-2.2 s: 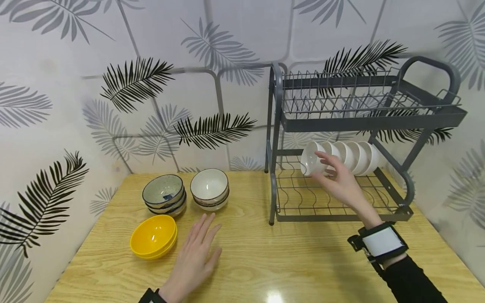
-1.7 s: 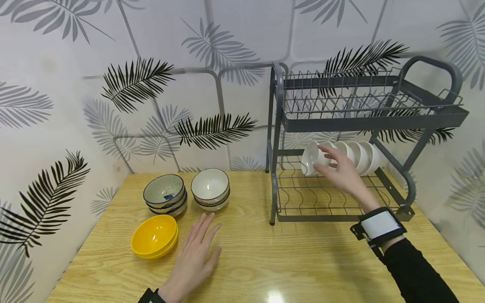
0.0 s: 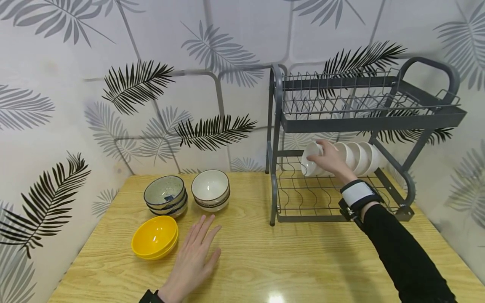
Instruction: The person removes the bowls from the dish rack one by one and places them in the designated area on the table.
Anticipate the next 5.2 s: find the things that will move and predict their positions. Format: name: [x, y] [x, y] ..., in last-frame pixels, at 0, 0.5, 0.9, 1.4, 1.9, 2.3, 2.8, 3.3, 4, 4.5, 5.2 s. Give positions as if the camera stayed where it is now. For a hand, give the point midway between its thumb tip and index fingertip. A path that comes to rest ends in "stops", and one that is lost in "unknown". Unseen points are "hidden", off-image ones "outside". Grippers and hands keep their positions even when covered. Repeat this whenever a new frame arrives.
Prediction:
right hand: [308, 148] [306, 151] [304, 152] [304, 157] [302, 158] [301, 158] [303, 158] [303, 151] [305, 149] [308, 150] [313, 155]

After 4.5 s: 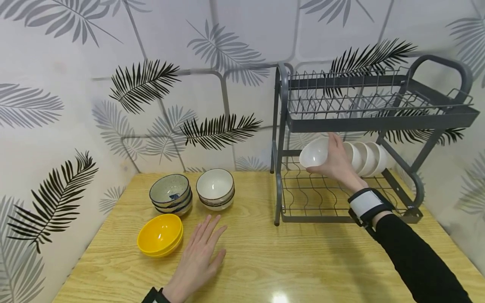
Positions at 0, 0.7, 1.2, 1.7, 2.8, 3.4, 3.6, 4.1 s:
white bowl: [316, 154] [320, 159] [325, 162] [325, 166] [303, 198] [290, 207] [288, 210] [283, 213]
right hand: [314, 149] [318, 155] [322, 158] [322, 162] [301, 193] [290, 202] [289, 203] [285, 206]

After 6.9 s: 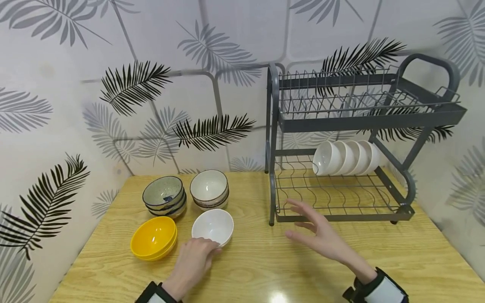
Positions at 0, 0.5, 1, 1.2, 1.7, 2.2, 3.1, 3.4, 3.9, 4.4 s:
right hand: [284, 210] [289, 204] [295, 198] [296, 196] [296, 189] [293, 192] [295, 194] [303, 191] [314, 182] [321, 165]

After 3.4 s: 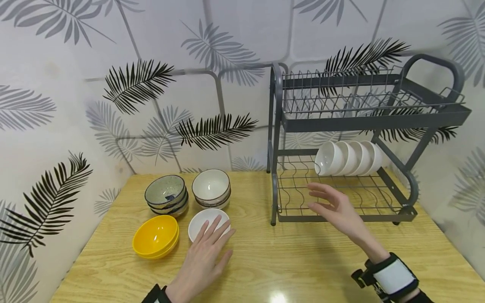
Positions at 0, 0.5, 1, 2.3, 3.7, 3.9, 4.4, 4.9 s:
right hand: [305, 191] [316, 182] [323, 165] [314, 159] [318, 150] [320, 149] [322, 149] [321, 156]

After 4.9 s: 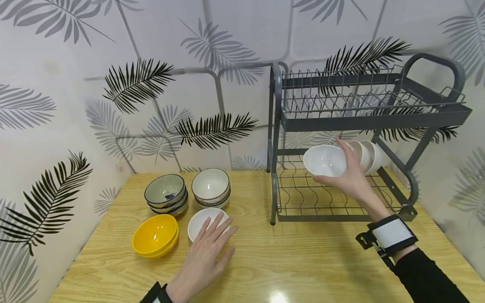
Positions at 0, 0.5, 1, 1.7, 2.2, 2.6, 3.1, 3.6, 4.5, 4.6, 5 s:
white bowl: [325, 162] [316, 175] [306, 190] [289, 208] [279, 218] [277, 220] [270, 226] [268, 230] [264, 238] [263, 238] [253, 233]
left hand: [238, 231] [240, 230] [242, 229] [247, 230] [251, 233] [251, 234] [256, 240] [257, 245] [252, 251] [251, 251] [245, 247]
right hand: [320, 156] [313, 169] [303, 183] [285, 202] [276, 211] [275, 213] [267, 218] [267, 222] [264, 228] [264, 228] [267, 222]

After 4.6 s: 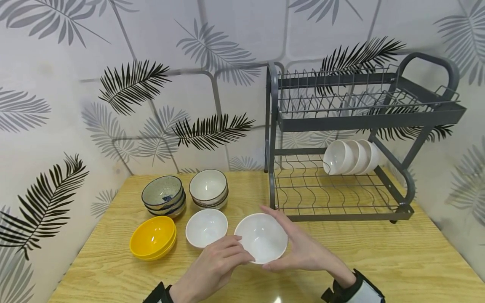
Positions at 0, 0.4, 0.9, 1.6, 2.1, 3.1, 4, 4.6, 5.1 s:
white bowl: [261, 238] [251, 234] [243, 232] [233, 232] [227, 230] [218, 227] [204, 224] stops
left hand: [249, 252] [243, 248] [241, 245] [240, 243] [236, 242] [230, 238] [217, 231] [214, 232] [214, 234]
right hand: [262, 228] [265, 222] [267, 221] [267, 220] [267, 220] [268, 220] [271, 218] [272, 218] unknown

